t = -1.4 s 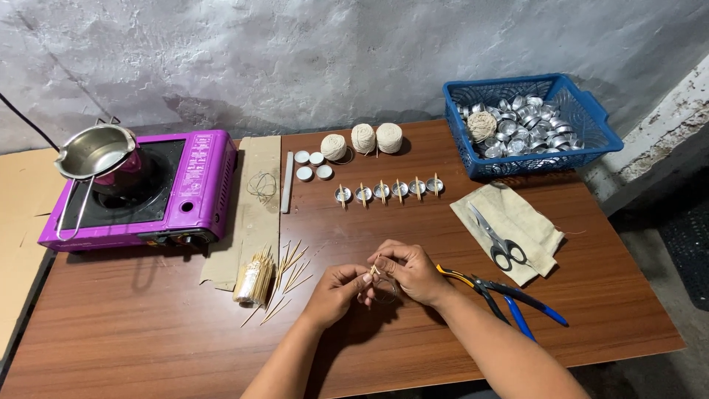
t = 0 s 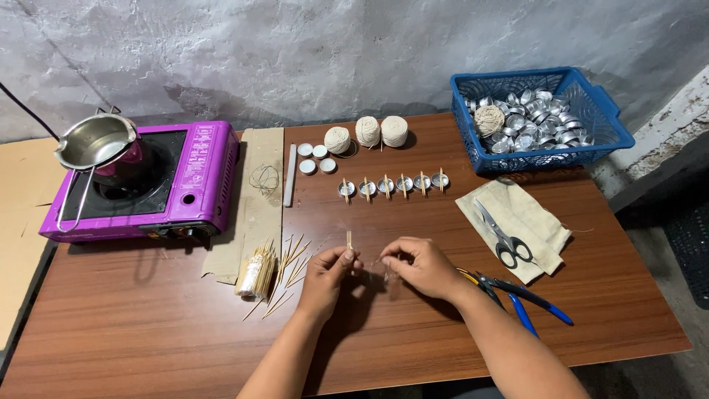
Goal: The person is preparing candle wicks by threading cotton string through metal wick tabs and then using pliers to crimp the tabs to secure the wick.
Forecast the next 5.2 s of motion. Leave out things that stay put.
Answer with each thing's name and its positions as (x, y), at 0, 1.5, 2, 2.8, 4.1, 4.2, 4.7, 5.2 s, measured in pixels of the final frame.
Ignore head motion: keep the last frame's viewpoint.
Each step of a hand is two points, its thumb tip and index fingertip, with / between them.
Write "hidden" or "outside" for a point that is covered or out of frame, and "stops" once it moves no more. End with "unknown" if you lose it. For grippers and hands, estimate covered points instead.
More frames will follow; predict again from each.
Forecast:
small wooden toothpick wick holder: (349, 246) (356, 251) (353, 249) (347, 246) (361, 259) (363, 260) (359, 253) (351, 246)
thin coiled wire strand: (379, 269) (382, 257) (377, 259) (377, 261) (377, 249) (377, 251) (371, 248) (365, 246)
left hand: (353, 251)/(360, 255) (360, 256)/(365, 262) (356, 256)/(362, 263) (351, 253)/(358, 258) (368, 267)/(374, 267) (371, 268)/(376, 270) (365, 257)/(372, 261) (357, 252)/(363, 255)
right hand: (387, 262)/(382, 258) (387, 246)/(384, 242) (388, 244)/(377, 234) (387, 251)/(383, 249) (391, 244)/(384, 239) (384, 245)/(377, 241) (382, 248)/(376, 238) (373, 265)/(375, 252)

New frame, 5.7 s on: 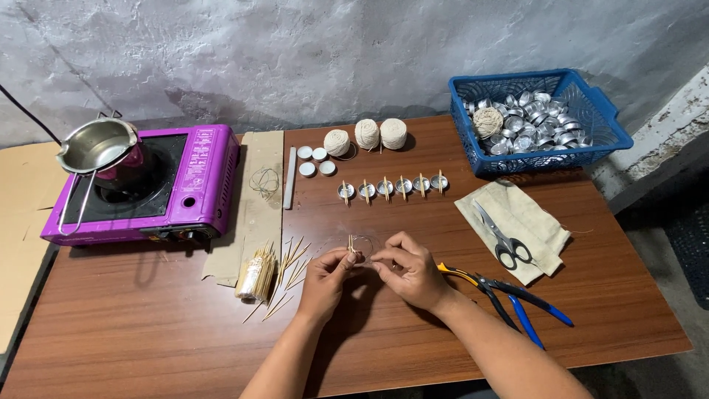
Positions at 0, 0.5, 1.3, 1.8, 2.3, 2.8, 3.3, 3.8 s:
small wooden toothpick wick holder: (351, 246) (351, 246) (344, 247) (340, 245) (354, 249) (362, 256) (371, 264) (373, 266)
thin coiled wire strand: (364, 248) (364, 249) (364, 247) (363, 243) (375, 253) (387, 264) (391, 289) (389, 291)
left hand: (356, 253)/(361, 257) (355, 252)/(360, 257) (351, 252)/(357, 256) (347, 251)/(354, 254) (359, 255)/(363, 260) (368, 261)/(373, 263) (369, 268)/(375, 270) (372, 266)/(379, 275)
right hand: (374, 264)/(372, 260) (377, 267)/(376, 263) (387, 257)/(385, 254) (391, 246)/(391, 243) (397, 245)/(399, 242) (403, 241)/(399, 231) (379, 269)/(371, 247) (371, 261)/(364, 255)

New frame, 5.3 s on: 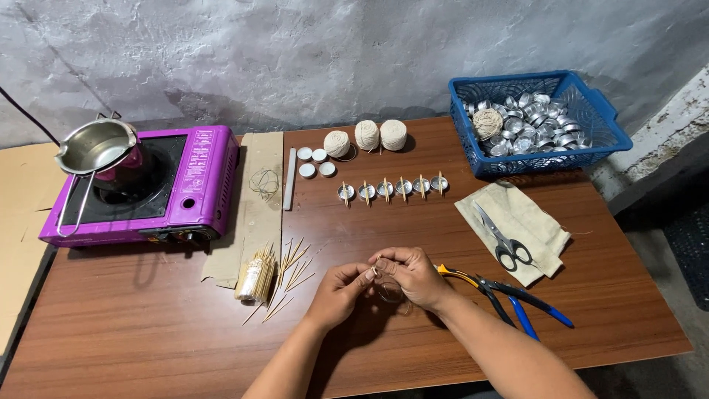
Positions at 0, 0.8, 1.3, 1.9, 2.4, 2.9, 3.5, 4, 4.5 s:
small wooden toothpick wick holder: (374, 269) (365, 257) (372, 264) (375, 274) (374, 276) (378, 275) (372, 272) stops
thin coiled wire strand: (389, 290) (391, 290) (386, 293) (394, 301) hidden hidden (409, 302) hidden hidden
left hand: (373, 274)/(380, 281) (365, 265)/(373, 274) (372, 269)/(374, 283) (378, 276)/(377, 291) (374, 277)/(372, 291) (376, 283)/(371, 296) (375, 278)/(374, 288) stops
right hand: (375, 264)/(367, 266) (389, 259)/(374, 243) (375, 263)/(368, 246) (380, 271)/(371, 272) (375, 270)/(360, 266) (377, 283)/(373, 278) (372, 271)/(367, 274) (374, 277)/(371, 280) (375, 276)/(372, 278)

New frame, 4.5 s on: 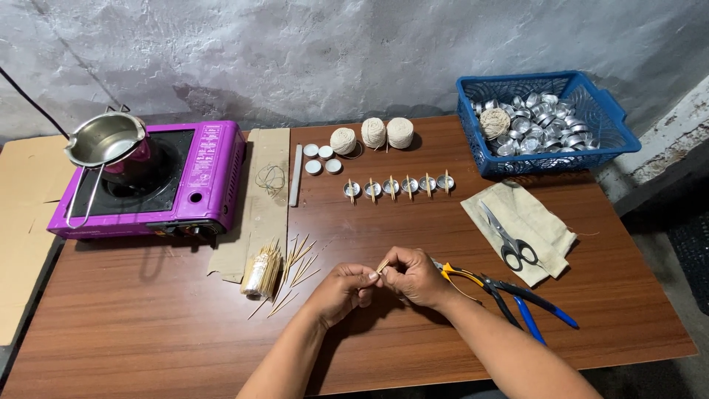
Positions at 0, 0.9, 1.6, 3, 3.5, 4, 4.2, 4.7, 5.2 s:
left hand: (378, 275)/(378, 281) (376, 267)/(377, 276) (379, 269)/(385, 269) (368, 263)/(370, 266) (369, 269)/(369, 270) stops
right hand: (381, 274)/(378, 276) (376, 267)/(374, 270) (380, 266)/(385, 269) (499, 224)/(490, 207) (518, 249)/(520, 228) (517, 259)/(515, 253) (528, 255)/(516, 242) (511, 266)/(507, 247) (514, 269)/(527, 254)

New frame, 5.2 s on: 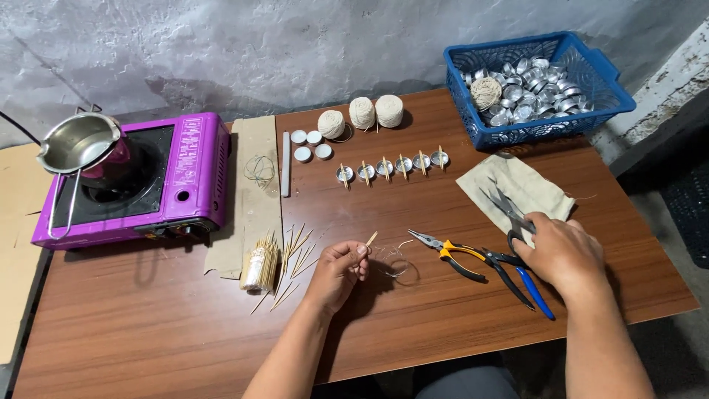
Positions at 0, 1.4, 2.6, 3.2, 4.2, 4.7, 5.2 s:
black-handled scissors: (516, 222) (402, 298) (404, 290) (404, 288) (479, 259) (510, 229) (506, 226)
right hand: (514, 239)/(527, 222) (404, 318)/(388, 320) (393, 302)/(385, 305) (393, 299)/(385, 302) (460, 290)/(475, 295) (511, 246)/(511, 232) (486, 237)/(477, 226)

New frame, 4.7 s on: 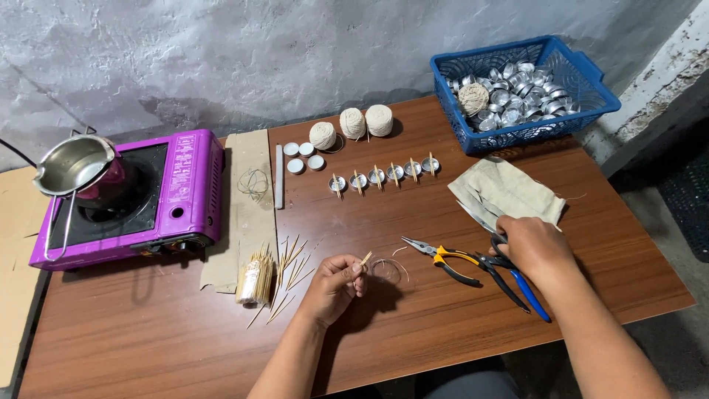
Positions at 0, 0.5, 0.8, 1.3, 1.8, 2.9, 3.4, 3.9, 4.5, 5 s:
small wooden toothpick wick holder: (364, 260) (365, 262) (361, 260) (365, 262) (367, 261) (369, 261) (370, 266) (374, 264) (374, 261) (376, 270)
left hand: (362, 264)/(365, 267) (362, 265)/(365, 269) (358, 265)/(362, 268) (361, 266)/(365, 269) (362, 266)/(367, 269) (364, 269)/(364, 275) (370, 270)/(370, 275) (369, 269)/(370, 275) (367, 269)/(368, 273) (368, 278)/(370, 283)
right hand: (503, 250)/(503, 236) (476, 243)/(467, 231) (378, 267)/(367, 247) (370, 274)/(365, 258) (372, 267)/(368, 252) (371, 270)/(370, 255) (374, 264)/(377, 261) (379, 255)/(377, 262) (373, 271)/(370, 263) (375, 268)/(372, 266)

